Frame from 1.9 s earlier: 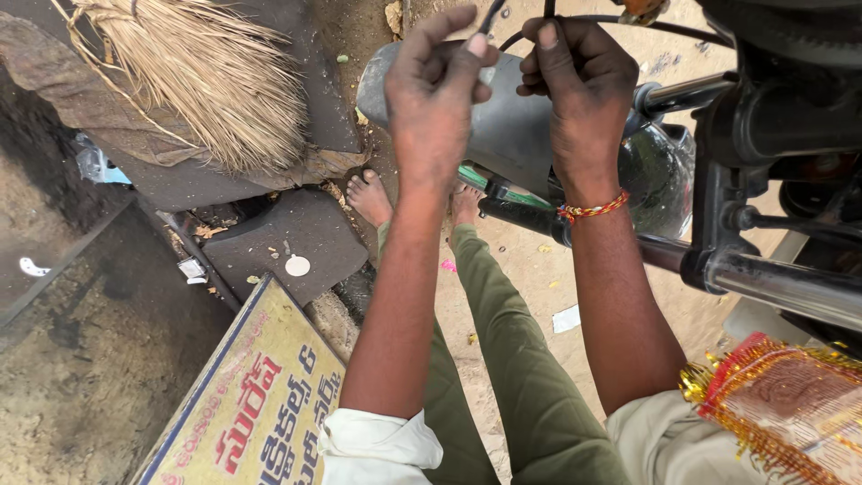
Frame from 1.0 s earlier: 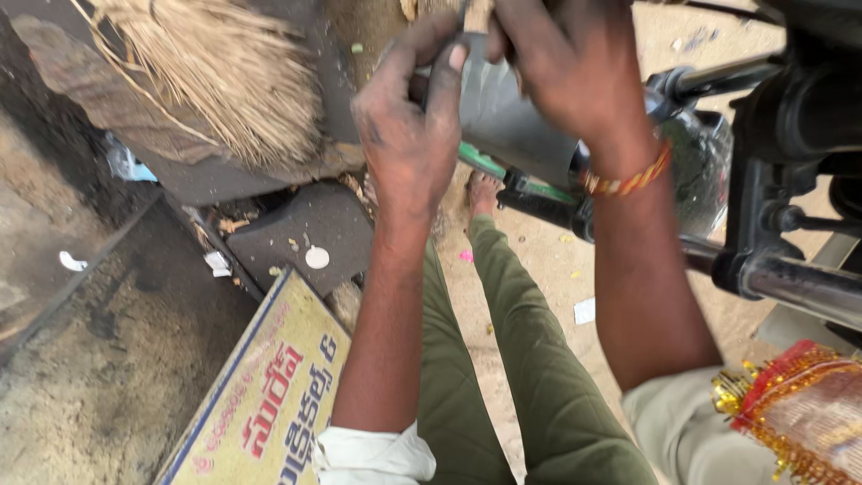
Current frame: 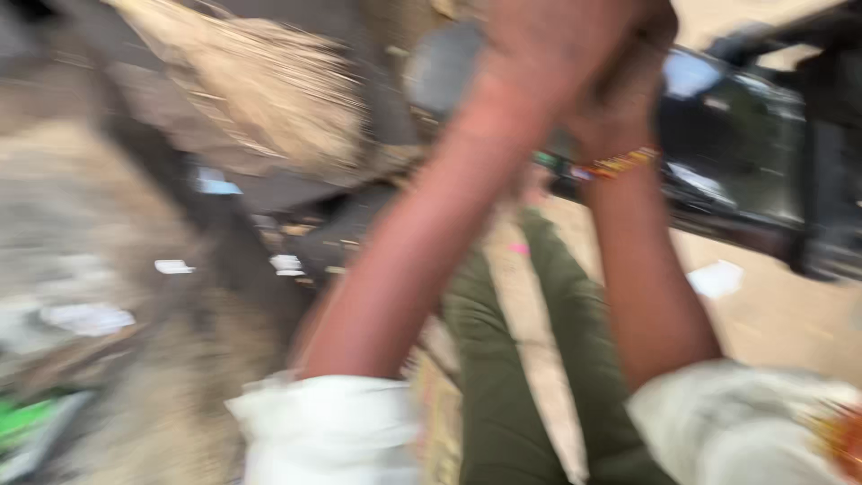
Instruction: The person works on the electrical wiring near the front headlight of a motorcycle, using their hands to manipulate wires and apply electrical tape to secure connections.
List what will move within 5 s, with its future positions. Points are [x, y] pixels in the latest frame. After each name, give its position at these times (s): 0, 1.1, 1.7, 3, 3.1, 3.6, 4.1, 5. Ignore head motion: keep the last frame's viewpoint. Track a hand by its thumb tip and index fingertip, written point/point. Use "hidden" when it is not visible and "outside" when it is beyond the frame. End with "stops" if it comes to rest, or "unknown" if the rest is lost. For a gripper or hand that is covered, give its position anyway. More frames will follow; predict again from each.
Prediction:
left hand: [644, 14]/outside outside outside outside outside outside outside outside
right hand: [632, 18]/[606, 17] outside outside outside outside outside outside outside

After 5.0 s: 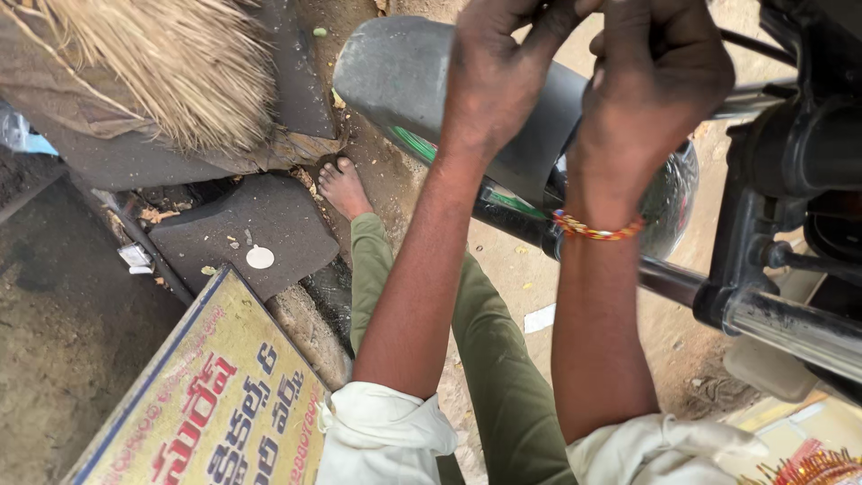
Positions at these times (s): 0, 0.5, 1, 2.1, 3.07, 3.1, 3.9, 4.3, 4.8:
black electrical wire: hidden hidden hidden hidden outside outside [762, 9] [713, 46] [712, 51]
left hand: [581, 7]/outside [571, 5]/[578, 15] outside/[551, 1] outside outside outside outside [608, 53]/[610, 21] [584, 53]/[590, 24]
right hand: outside/[605, 26] outside/[661, 25] outside/[696, 52] outside/[680, 26] outside outside outside outside/[658, 10] [592, 57]/[617, 24]

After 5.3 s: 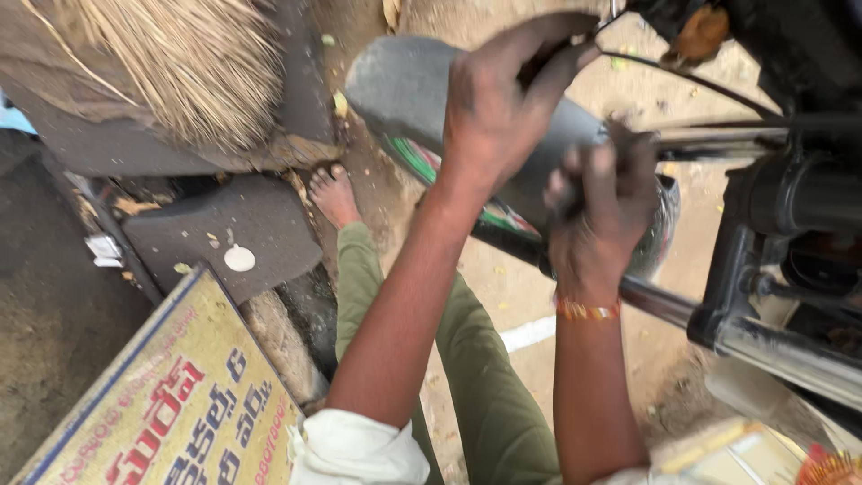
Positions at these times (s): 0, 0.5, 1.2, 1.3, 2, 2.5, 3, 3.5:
black electrical wire: [700, 125] [639, 58] hidden hidden hidden [675, 53] [708, 38] hidden
left hand: [589, 50]/[586, 17] [572, 71]/[576, 41] [587, 56]/[574, 49] [589, 58]/[576, 52] [545, 60]/[526, 62] [575, 51]/[603, 23] [594, 37]/[594, 20] [584, 50]/[576, 50]
right hand: [604, 151]/[614, 126] [620, 64]/[601, 65] [615, 66]/[609, 57] [613, 64]/[606, 60] [615, 45]/[639, 78] [648, 65]/[657, 82] [676, 55]/[660, 83] [637, 69]/[614, 68]

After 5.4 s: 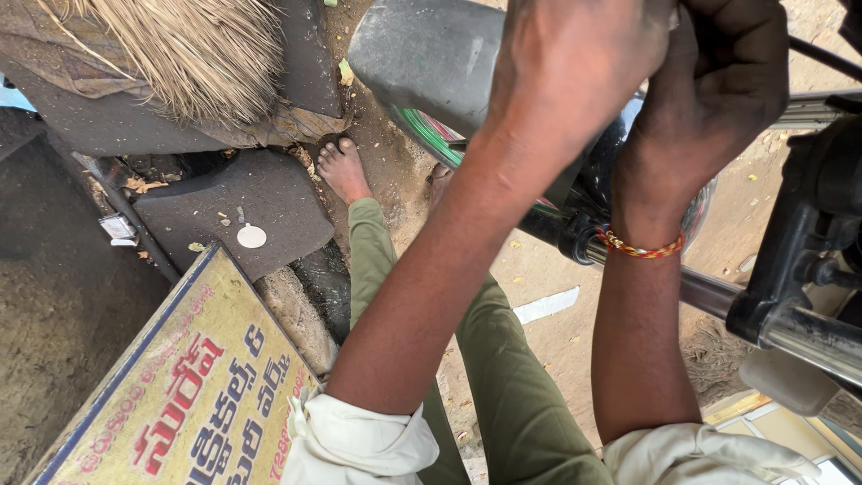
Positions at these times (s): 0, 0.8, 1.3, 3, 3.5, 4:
right hand: [675, 8]/[683, 15] outside/[661, 50] [623, 7]/[608, 31] [612, 36]/[596, 41] [629, 22]/[607, 68] [688, 23]/[657, 60]

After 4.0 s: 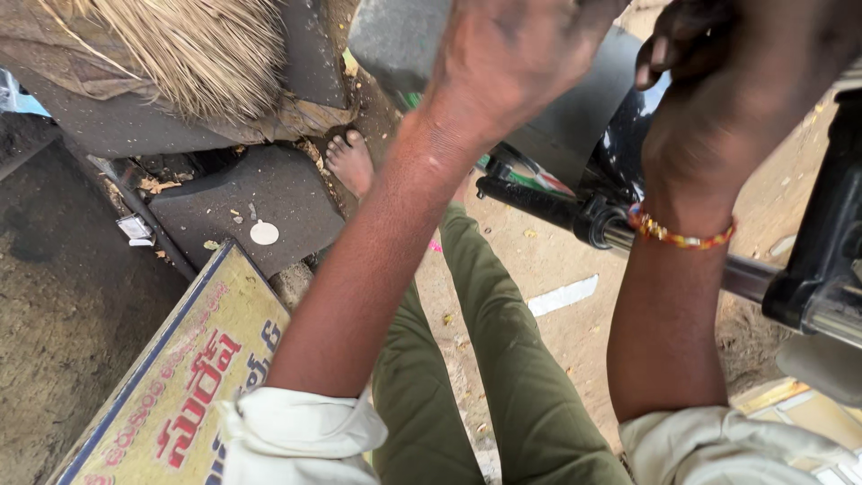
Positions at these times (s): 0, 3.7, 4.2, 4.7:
right hand: outside/[706, 28] outside/[720, 2] outside outside

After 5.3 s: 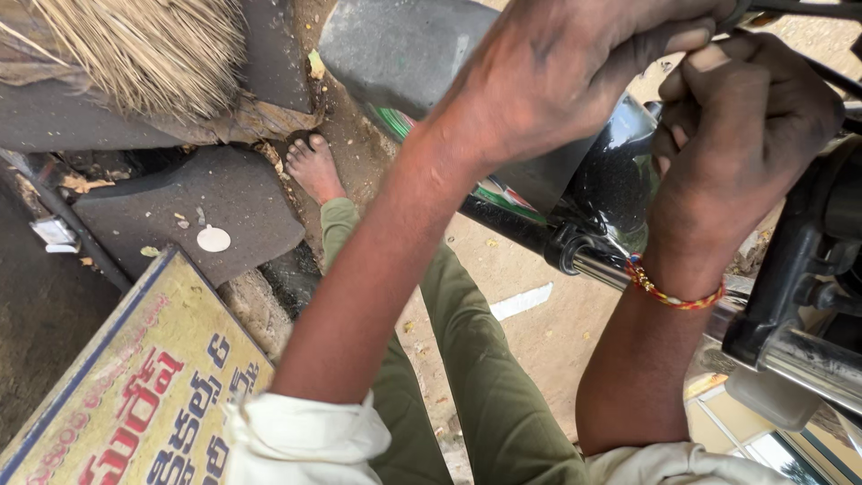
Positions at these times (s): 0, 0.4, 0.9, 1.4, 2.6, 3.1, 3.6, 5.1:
black electrical wire: [768, 8] [761, 18] [756, 17] [727, 16] hidden outside outside hidden
left hand: [668, 44]/[691, 3] [667, 46]/[710, 4] [638, 46]/[662, 32] [643, 48]/[651, 6] [570, 31]/outside [658, 9]/outside outside [462, 380]/[436, 378]
right hand: [722, 54]/[677, 100] [775, 60]/[699, 126] [701, 28]/[691, 35] [698, 35]/[682, 50] [766, 1]/[744, 31] [770, 8]/[769, 17] outside [678, 428]/[675, 416]

